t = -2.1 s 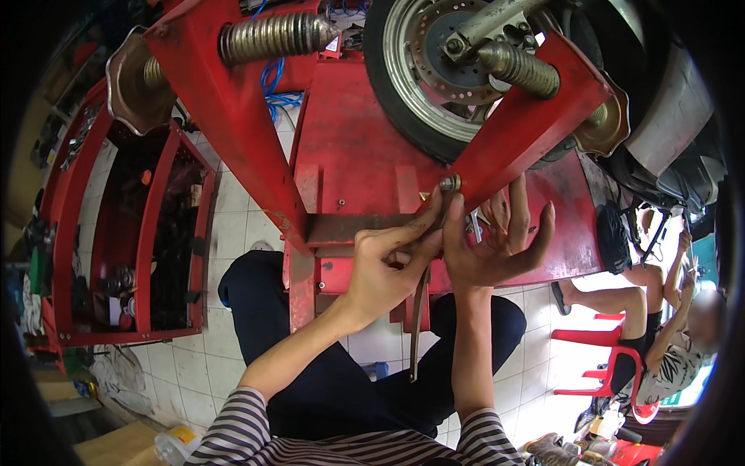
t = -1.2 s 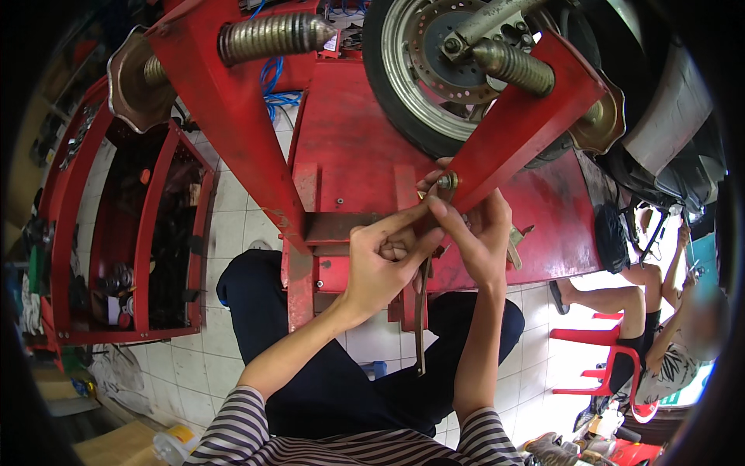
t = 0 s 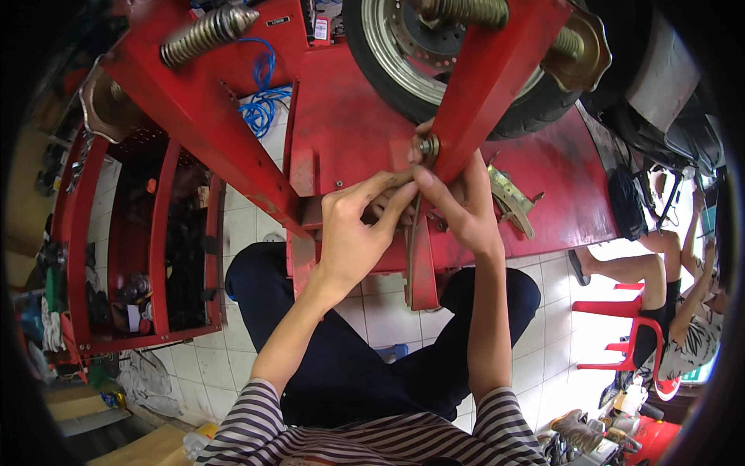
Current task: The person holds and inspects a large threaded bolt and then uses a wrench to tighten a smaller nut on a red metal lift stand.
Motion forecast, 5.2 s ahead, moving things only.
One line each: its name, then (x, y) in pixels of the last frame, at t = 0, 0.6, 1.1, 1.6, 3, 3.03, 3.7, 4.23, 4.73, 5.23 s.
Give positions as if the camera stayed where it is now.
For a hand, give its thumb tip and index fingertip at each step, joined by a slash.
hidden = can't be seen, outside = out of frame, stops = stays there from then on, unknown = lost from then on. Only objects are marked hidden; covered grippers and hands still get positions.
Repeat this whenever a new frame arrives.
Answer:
silver open-end wrench: (480, 200) (480, 200) (480, 200) (480, 200) (542, 220) (534, 220) (429, 227) (427, 219) (436, 206) (412, 219)
left hand: (411, 188)/(411, 177) (415, 148)/(414, 141) (403, 150)/(406, 132) (381, 145)/(371, 126) (444, 229)/(431, 230) (446, 231)/(433, 231) (416, 166)/(414, 168) (413, 162)/(414, 143) (408, 163)/(414, 160) (428, 176)/(421, 156)
right hand: (413, 176)/(421, 131) (411, 180)/(423, 128) (412, 183)/(424, 126) (476, 154)/(488, 121) (589, 214)/(563, 218) (585, 220)/(558, 223) (399, 265)/(389, 268) (405, 253)/(384, 241) (418, 244)/(393, 222) (388, 259)/(388, 248)

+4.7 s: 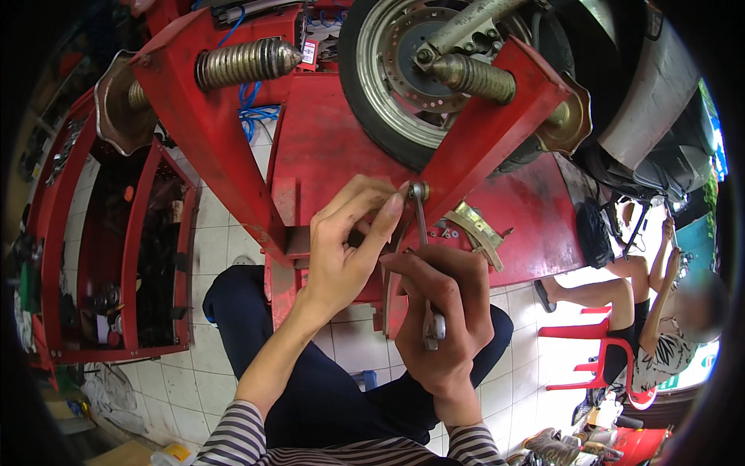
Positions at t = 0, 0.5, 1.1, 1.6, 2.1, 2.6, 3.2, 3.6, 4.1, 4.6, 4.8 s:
silver open-end wrench: (425, 247) (396, 255) (391, 253) (395, 250) (416, 264) (449, 241) (440, 244) (430, 256) (397, 266) (334, 244) (341, 231)
left hand: (397, 204)/(401, 201) (413, 216)/(408, 197) (409, 208)/(397, 185) (400, 205)/(389, 194) (405, 208)/(409, 220) (435, 241)/(419, 246) (428, 257)/(427, 226) (416, 258)/(435, 228) (387, 258)/(404, 231) (363, 219)/(373, 211) (365, 208)/(381, 202)
right hand: (405, 279)/(387, 260) (369, 291)/(372, 281) (378, 273)/(388, 260) (384, 279)/(392, 267) (393, 297)/(399, 301) (491, 270)/(493, 262) (482, 243)/(496, 239) (418, 270)/(424, 272) (381, 296)/(382, 279) (460, 217)/(462, 196) (430, 197)/(439, 154)

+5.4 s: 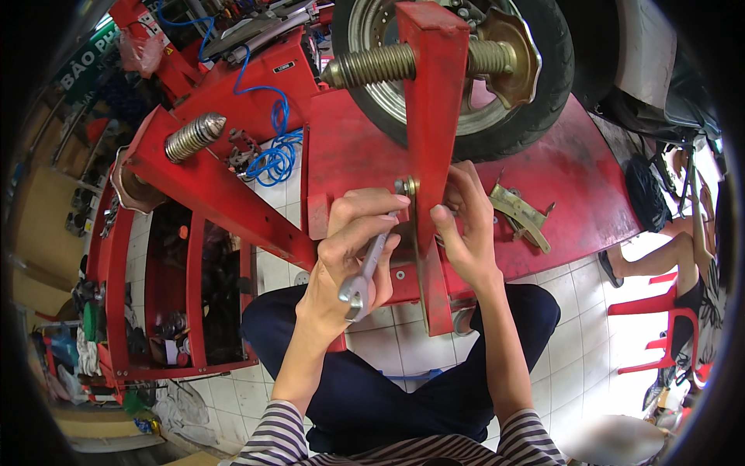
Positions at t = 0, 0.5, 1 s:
silver open-end wrench: (375, 250) (396, 262) (406, 261)
left hand: (396, 227)/(383, 216) (401, 250)/(409, 244) (408, 262)/(413, 253)

